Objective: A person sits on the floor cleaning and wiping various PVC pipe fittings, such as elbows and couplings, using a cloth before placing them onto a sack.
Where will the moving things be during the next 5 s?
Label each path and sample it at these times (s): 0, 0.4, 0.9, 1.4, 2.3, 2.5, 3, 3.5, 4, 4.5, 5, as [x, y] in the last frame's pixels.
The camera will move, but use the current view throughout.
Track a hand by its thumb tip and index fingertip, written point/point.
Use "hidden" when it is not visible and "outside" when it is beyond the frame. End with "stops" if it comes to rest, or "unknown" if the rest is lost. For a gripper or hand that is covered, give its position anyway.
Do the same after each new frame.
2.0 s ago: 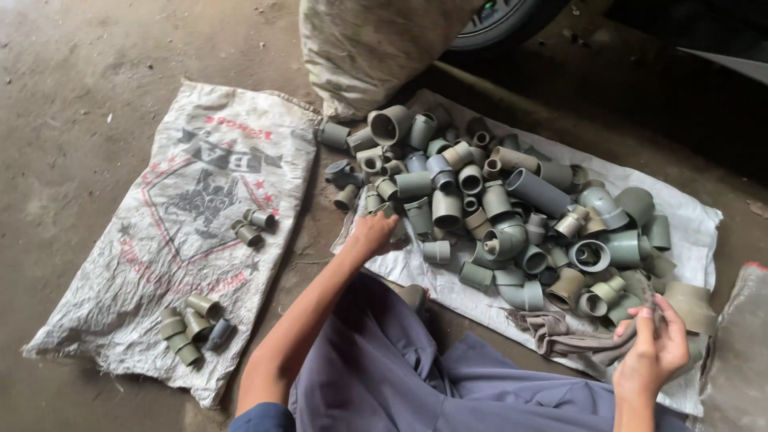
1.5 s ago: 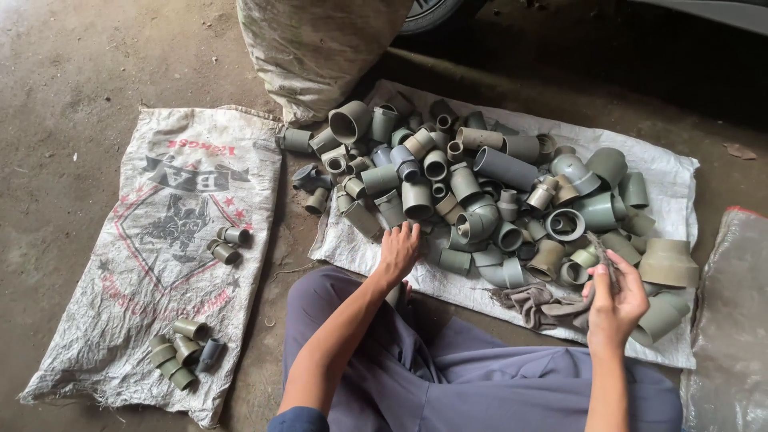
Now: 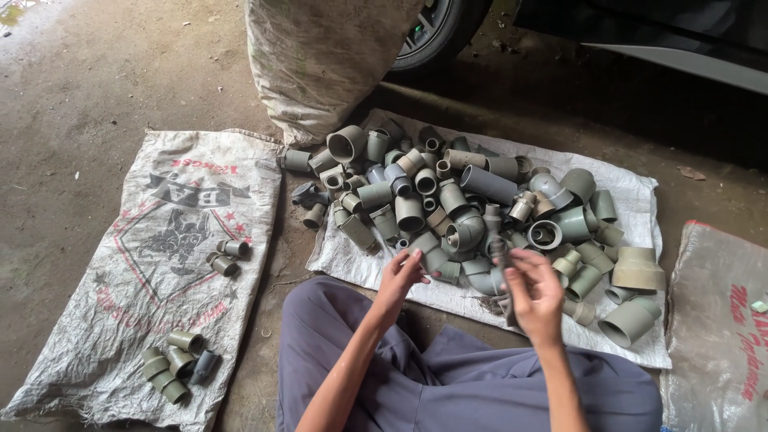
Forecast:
gray PVC reducer coupling: [421, 248] [439, 274] [441, 275] [435, 275] [445, 284] [442, 280] [444, 281] [443, 276] [447, 275] stops
small scraping knife: [504, 274] [463, 284] [461, 285] [463, 291] [472, 291] [467, 289] [469, 286] [460, 282] [466, 279] stops
left hand: [421, 248]/[427, 250] [443, 276]/[433, 265] [444, 279]/[443, 265] [434, 275]/[437, 259] [453, 289]/[448, 266] [440, 281]/[433, 260] [443, 285]/[438, 272] [438, 280]/[439, 266] [433, 275]/[437, 267] [443, 284]/[449, 274] [439, 279]/[444, 266]
right hand: [507, 270]/[515, 251] [459, 283]/[457, 270] [451, 283]/[454, 278] [452, 287]/[453, 284] [464, 279]/[462, 281] [461, 280]/[460, 278] [463, 278]/[461, 275] [456, 282]/[458, 278] [464, 281]/[462, 274] stops

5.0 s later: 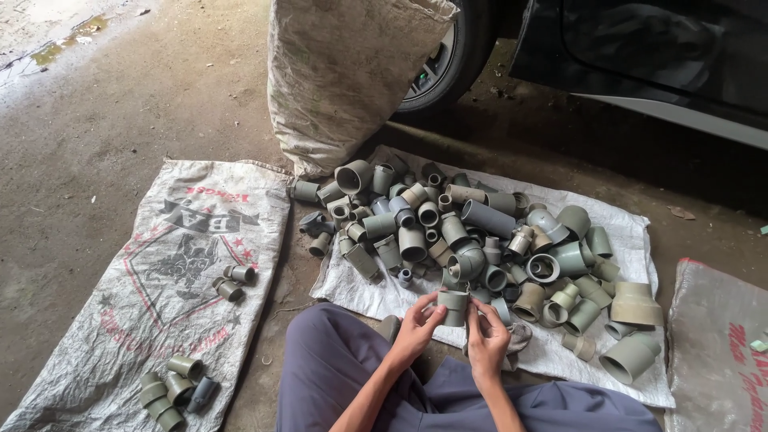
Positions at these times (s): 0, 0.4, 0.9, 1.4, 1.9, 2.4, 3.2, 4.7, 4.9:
left hand: [443, 306]/[447, 294] [450, 312]/[440, 307] [447, 312]/[444, 308] [456, 317]/[457, 304] [446, 311]/[446, 295] [446, 313]/[449, 306] [454, 319]/[459, 314] [443, 308]/[445, 289] [447, 311]/[448, 292]

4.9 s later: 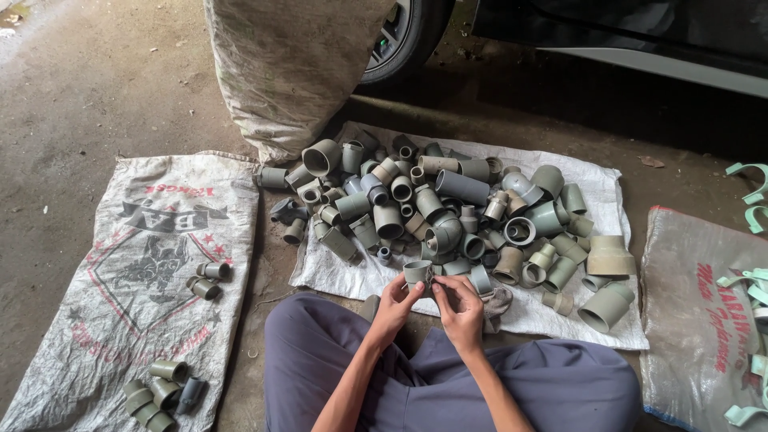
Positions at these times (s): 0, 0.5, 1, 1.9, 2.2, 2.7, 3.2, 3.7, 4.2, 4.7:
gray PVC reducer coupling: [418, 276] [422, 278] [427, 283] [425, 279] [427, 279] [432, 286] [423, 280] [426, 279] [437, 294] [423, 289]
small scraping knife: [434, 284] [438, 285] [443, 285] [441, 281] [447, 285] [452, 292] [443, 294] [447, 288] [456, 302] [459, 298]
left hand: [426, 284]/[425, 265] [428, 289]/[416, 266] [429, 291]/[430, 279] [429, 291]/[432, 276] [421, 287]/[420, 268] [431, 292]/[428, 278] [428, 287]/[426, 272] [419, 285]/[419, 280] [428, 293]/[430, 275] [430, 303]/[418, 256]
right hand: [435, 284]/[435, 277] [440, 281]/[439, 278] [444, 285]/[443, 282] [441, 284]/[441, 277] [446, 284]/[446, 278] [447, 281]/[445, 277] [442, 285]/[445, 273] [445, 283]/[444, 279] [451, 283]/[449, 277] [443, 296]/[441, 283]

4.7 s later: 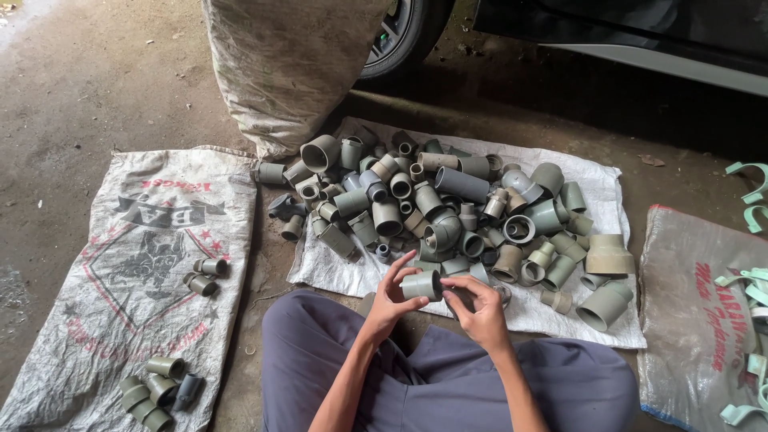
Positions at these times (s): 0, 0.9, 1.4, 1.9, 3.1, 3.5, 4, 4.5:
gray PVC reducer coupling: [421, 287] [433, 289] [437, 273] [460, 273] [487, 252] [470, 256] [466, 263] [455, 266]
gray-brown cloth rag: [502, 296] [502, 296] [502, 296] [502, 296] [430, 246] [438, 255] [422, 246] [427, 265]
left hand: [428, 301]/[416, 254] [418, 279]/[417, 284] [423, 250]/[420, 257] [471, 236]/[463, 239] [395, 208]/[393, 190] [438, 265]/[439, 242] [406, 246]/[405, 237] [425, 259]/[426, 244]
right hand: [441, 293]/[439, 281] [442, 293]/[458, 289] [443, 296]/[456, 262] [437, 278]/[460, 254] [468, 259]/[489, 233] [451, 264]/[470, 238] [446, 272]/[462, 244] [438, 276]/[454, 245]

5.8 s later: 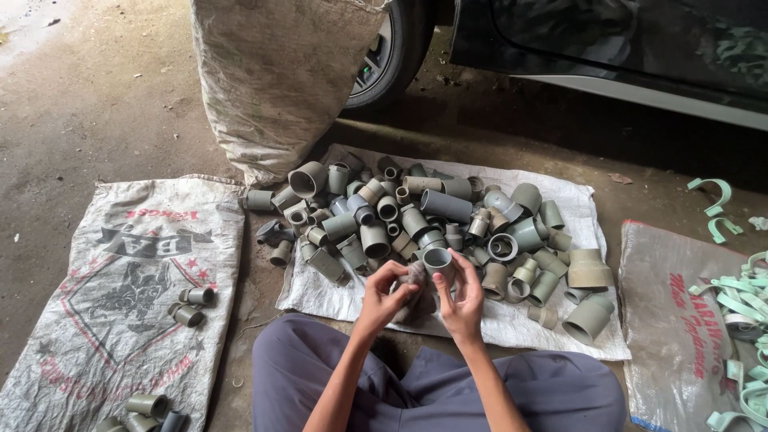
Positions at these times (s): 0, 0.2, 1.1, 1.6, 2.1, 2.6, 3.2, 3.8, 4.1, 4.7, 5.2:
gray PVC reducer coupling: [439, 265] [447, 263] [434, 268] [415, 264] [407, 261] [417, 266] [425, 271] [423, 273] [427, 273] [452, 286] [468, 276]
gray-brown cloth rag: [413, 290] [418, 294] [417, 302] [419, 305] [414, 308] [423, 306] [417, 312] [417, 312] [421, 316] [427, 231] [410, 185]
left hand: [420, 286]/[410, 274] [426, 289]/[416, 276] [423, 289]/[421, 270] [416, 280]/[406, 253] [418, 270]/[406, 252] [421, 269]/[420, 267] [418, 268]/[419, 251] [403, 267]/[410, 263] [417, 264]/[418, 265] [404, 184]/[405, 187] [395, 158]/[404, 157]
right hand: [434, 275]/[449, 250] [440, 273]/[459, 249] [431, 279]/[455, 252] [410, 293]/[430, 261] [418, 287]/[431, 274] [426, 287]/[441, 285] [432, 286]/[458, 281] [430, 289]/[453, 267] [414, 283]/[426, 252] [435, 291]/[451, 267] [462, 278]/[478, 264]

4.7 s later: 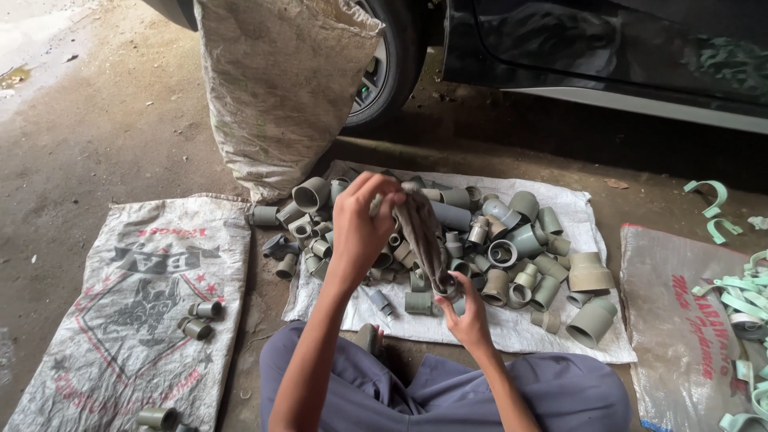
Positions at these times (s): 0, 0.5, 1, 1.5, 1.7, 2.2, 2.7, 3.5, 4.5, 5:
gray PVC reducer coupling: [451, 293] [466, 283] [448, 280] [429, 287] [426, 288] [436, 281] [428, 276] [427, 275] [393, 277] [403, 283]
gray-brown cloth rag: [421, 234] [405, 192] [412, 288] [411, 305] [410, 311] [410, 299] [413, 302] [407, 302] [428, 286] [430, 291]
left hand: [399, 191]/[400, 194] [391, 168]/[399, 167] [408, 269]/[407, 254] [405, 285]/[405, 278] [405, 285]/[405, 281] [416, 292]/[413, 290] [410, 289]/[408, 286] [411, 291]/[408, 285] [397, 281]/[390, 263] [411, 289]/[397, 265]
right hand: [434, 298]/[449, 274] [461, 284]/[476, 271] [452, 282]/[461, 264] [425, 295]/[435, 269] [422, 297]/[435, 272] [426, 296]/[450, 285] [426, 291]/[442, 280] [422, 293]/[442, 263] [430, 288]/[438, 275] [419, 285]/[420, 272]

